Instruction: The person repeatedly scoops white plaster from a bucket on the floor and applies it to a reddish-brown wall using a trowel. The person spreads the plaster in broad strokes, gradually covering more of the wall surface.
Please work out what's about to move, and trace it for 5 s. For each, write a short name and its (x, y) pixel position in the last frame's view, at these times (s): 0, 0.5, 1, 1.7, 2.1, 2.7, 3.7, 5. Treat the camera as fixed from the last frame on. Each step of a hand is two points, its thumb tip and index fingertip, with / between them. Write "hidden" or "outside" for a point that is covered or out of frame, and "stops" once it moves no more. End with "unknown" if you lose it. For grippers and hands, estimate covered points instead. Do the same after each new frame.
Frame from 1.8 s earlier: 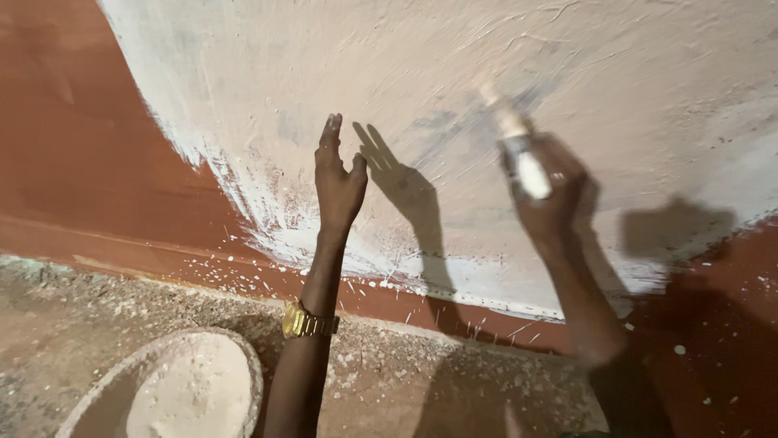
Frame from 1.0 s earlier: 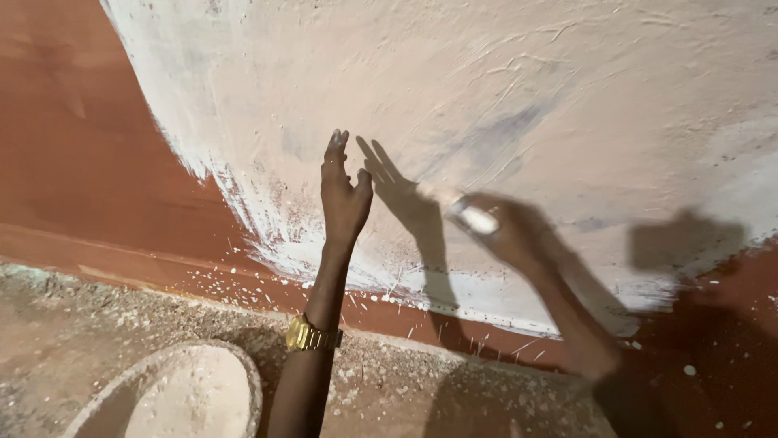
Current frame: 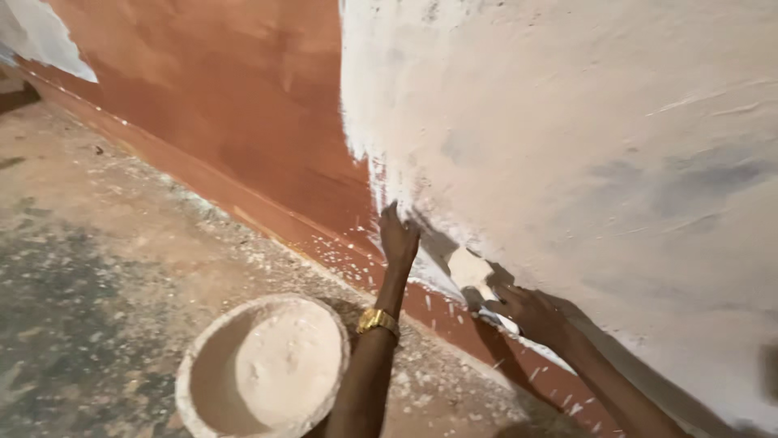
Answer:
plaster-coated brush with white handle: (483, 290) (370, 321) (302, 359) (306, 367) (312, 366) (305, 358) (305, 339) outside
left hand: (410, 212)/(395, 190) (315, 258)/(295, 243) (245, 356)/(231, 323) (264, 383)/(254, 353) (266, 381)/(255, 354) (266, 384)/(255, 365) (262, 380)/(250, 367) (507, 205)/(517, 188)
right hand: (501, 311)/(484, 297) (379, 333)/(367, 332) (308, 375)/(305, 369) (306, 374)/(308, 367) (311, 371)/(313, 367) (305, 360)/(308, 356) (298, 343)/(301, 342) outside

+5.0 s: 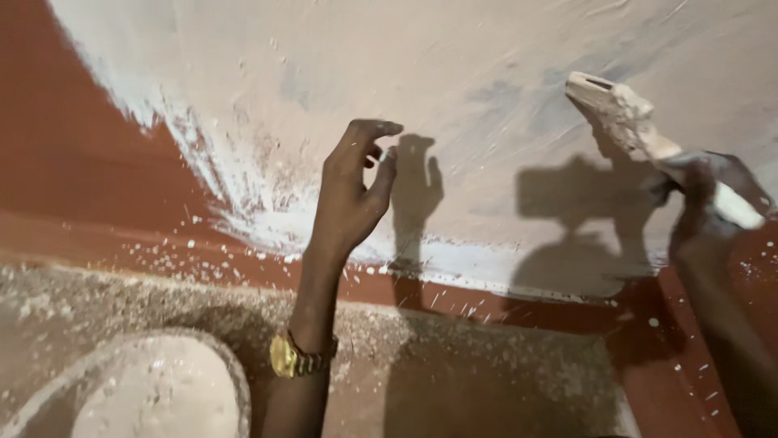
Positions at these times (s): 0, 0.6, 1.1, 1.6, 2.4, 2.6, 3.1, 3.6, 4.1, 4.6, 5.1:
plaster-coated brush with white handle: (656, 148) outside (500, 188) (774, 150) (605, 122) outside (447, 201) (714, 54) (491, 187) (601, 133) (363, 286)
left hand: (390, 155)/(396, 132) (424, 168)/(434, 154) (425, 137)/(434, 116) (423, 156)/(433, 134) (398, 170)/(378, 96) (385, 171)/(380, 91) (365, 172)/(368, 85) (367, 177)/(369, 100) (389, 174)/(400, 100) (412, 177)/(426, 105) (277, 230)/(270, 169)
right hand: (659, 181)/(678, 166) (743, 158)/(768, 146) (502, 211)/(509, 203) (711, 142)/(743, 122) (604, 151)/(610, 136) (777, 92)/outside (459, 222)/(454, 206) (675, 90)/(686, 80) (513, 209)/(492, 195) (595, 175)/(590, 154) (379, 304)/(369, 301)

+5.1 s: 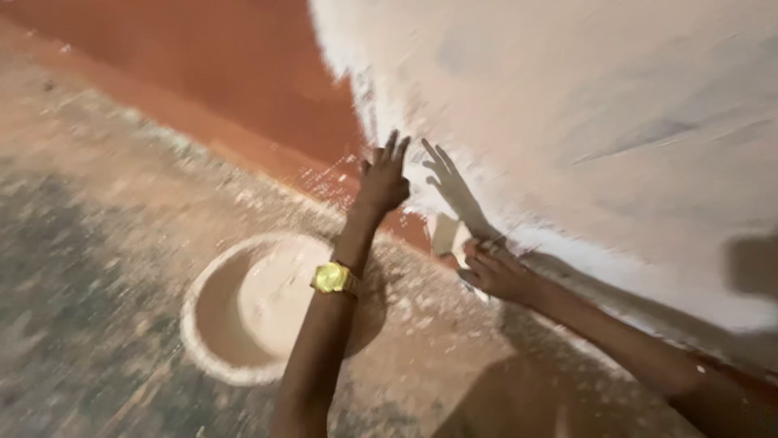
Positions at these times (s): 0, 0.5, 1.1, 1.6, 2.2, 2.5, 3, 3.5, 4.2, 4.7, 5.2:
plaster-coated brush with white handle: (463, 252) (357, 276) (320, 297) (299, 326) (368, 274) (471, 259) (710, 308) outside (628, 241) outside (665, 209)
left hand: (405, 180)/(413, 127) (285, 242)/(262, 239) (243, 272)/(234, 247) (258, 291)/(244, 268) (293, 269)/(293, 243) (378, 229)/(388, 199) (555, 170)/(592, 144) (612, 170)/(644, 140) (612, 164)/(630, 141) (558, 213)/(565, 180) (540, 226)/(545, 184)
right hand: (473, 273)/(464, 267) (370, 283)/(356, 285) (329, 305)/(321, 303) (306, 330)/(288, 324) (389, 285)/(372, 284) (500, 286)/(476, 277) (745, 361)/(707, 332) outside (646, 271)/(628, 254) outside (649, 247)/(659, 236)

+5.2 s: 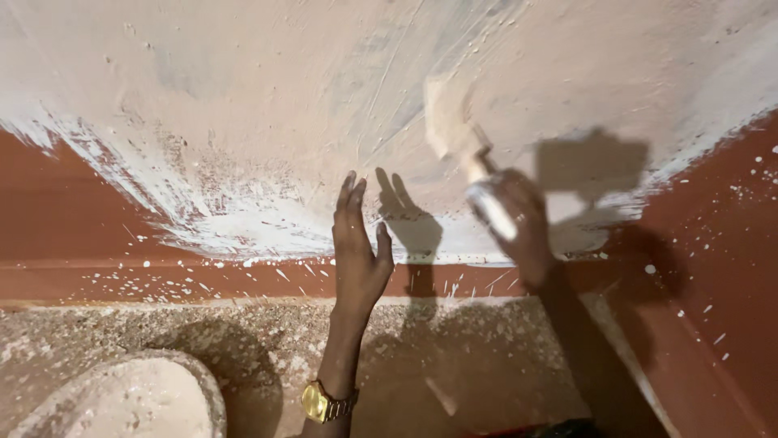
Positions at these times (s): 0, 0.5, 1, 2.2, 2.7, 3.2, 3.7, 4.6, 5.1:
plaster-coated brush with white handle: (470, 161) (534, 138) (564, 95) (439, 227) (629, 113) (421, 227) (573, 111) (545, 190) (528, 218)
left hand: (380, 223)/(362, 180) (408, 235)/(361, 172) (417, 254)/(363, 184) (389, 254)/(347, 198) (407, 254)/(367, 192) (377, 237)/(349, 192) (388, 243)/(362, 198) (383, 249)/(377, 213) (382, 263)/(389, 225)
right hand: (475, 199)/(477, 186) (535, 185)/(544, 169) (541, 129)/(557, 114) (450, 268)/(447, 248) (576, 167)/(598, 139) (443, 256)/(432, 236) (532, 165)/(540, 137) (518, 231)/(529, 214) (516, 257)/(525, 241)

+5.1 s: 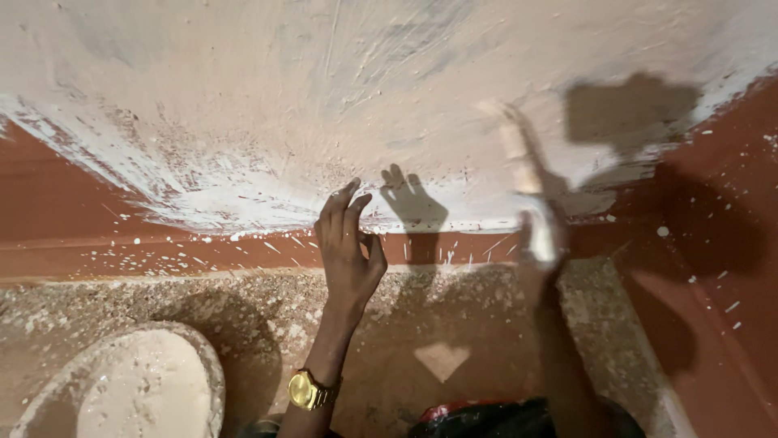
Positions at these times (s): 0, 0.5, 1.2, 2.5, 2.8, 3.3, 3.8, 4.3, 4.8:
plaster-coated brush with white handle: (526, 180) (463, 202) (537, 176) (519, 64) (422, 154) (574, 35) (449, 243) (487, 239) (353, 294)
left hand: (364, 236)/(367, 196) (364, 237)/(368, 197) (361, 235)/(362, 191) (348, 228)/(324, 178) (342, 223)/(326, 175) (345, 222)/(329, 174) (378, 234)/(366, 183) (447, 285)/(475, 232) outside
right hand: (512, 223)/(522, 206) (459, 240)/(460, 223) (517, 219)/(524, 203) (518, 131)/(517, 111) (440, 195)/(433, 182) (548, 113)/(550, 93) (465, 271)/(460, 261) (485, 267)/(483, 258) (354, 298)/(349, 291)

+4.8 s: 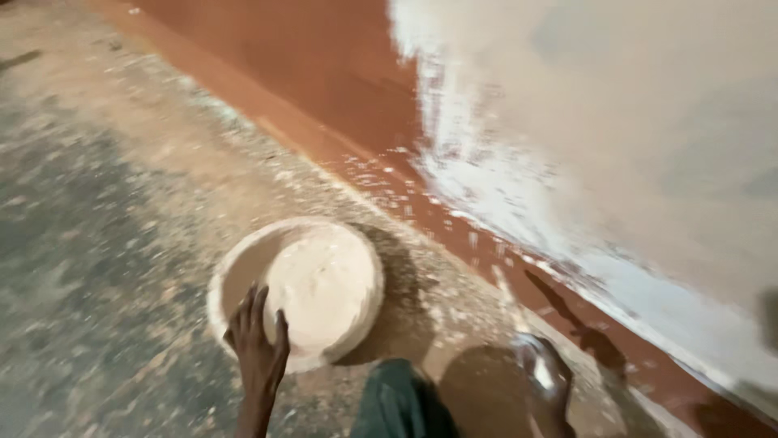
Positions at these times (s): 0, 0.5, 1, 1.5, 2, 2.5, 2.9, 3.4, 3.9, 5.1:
plaster-coated brush with white handle: (521, 326) (288, 296) (314, 316) (315, 297) (309, 309) (330, 281) (334, 290) (334, 291) (484, 272) outside
left hand: (284, 312)/(266, 287) (229, 336)/(217, 316) (248, 322)/(229, 314) (268, 317)/(246, 307) (263, 317)/(245, 306) (247, 311)/(238, 301) (245, 315)/(236, 306) (247, 325)/(235, 313) (302, 316)/(293, 301) (648, 315)/(676, 259)
right hand: (522, 330)/(519, 321) (281, 298)/(288, 297) (319, 322)/(313, 308) (326, 313)/(318, 299) (311, 312)/(310, 297) (325, 285)/(324, 285) (327, 287)/(325, 292) (329, 288)/(329, 292) (525, 298)/(514, 297) outside

